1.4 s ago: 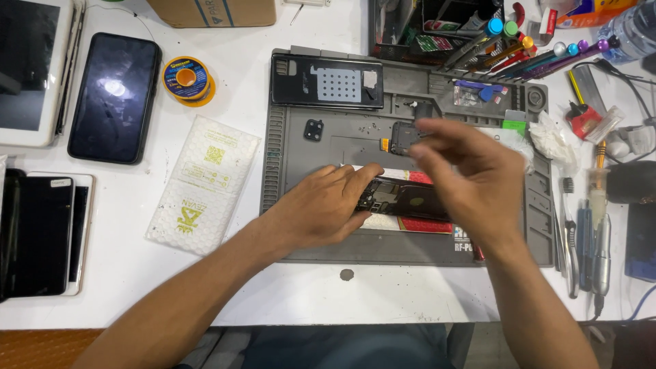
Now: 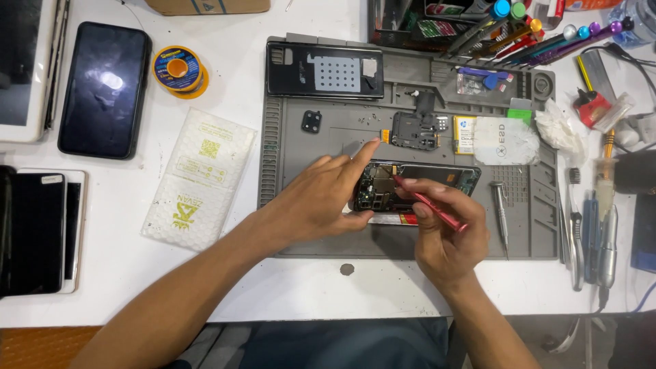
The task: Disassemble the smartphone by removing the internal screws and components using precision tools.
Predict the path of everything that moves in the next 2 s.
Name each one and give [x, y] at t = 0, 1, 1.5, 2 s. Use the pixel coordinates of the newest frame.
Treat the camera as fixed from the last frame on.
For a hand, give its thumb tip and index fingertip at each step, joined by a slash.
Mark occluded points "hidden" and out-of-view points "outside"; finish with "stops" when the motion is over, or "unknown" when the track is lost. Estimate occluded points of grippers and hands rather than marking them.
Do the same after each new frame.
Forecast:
red precision screwdriver: [432, 206] [432, 205] [467, 218] [410, 161]
left hand: [374, 217]/[378, 142] [369, 214]/[381, 152] [368, 211]/[381, 151] [371, 215]/[377, 156]
right hand: [423, 209]/[435, 193] [413, 196]/[415, 202] [467, 222]/[474, 222] [399, 165]/[392, 152]

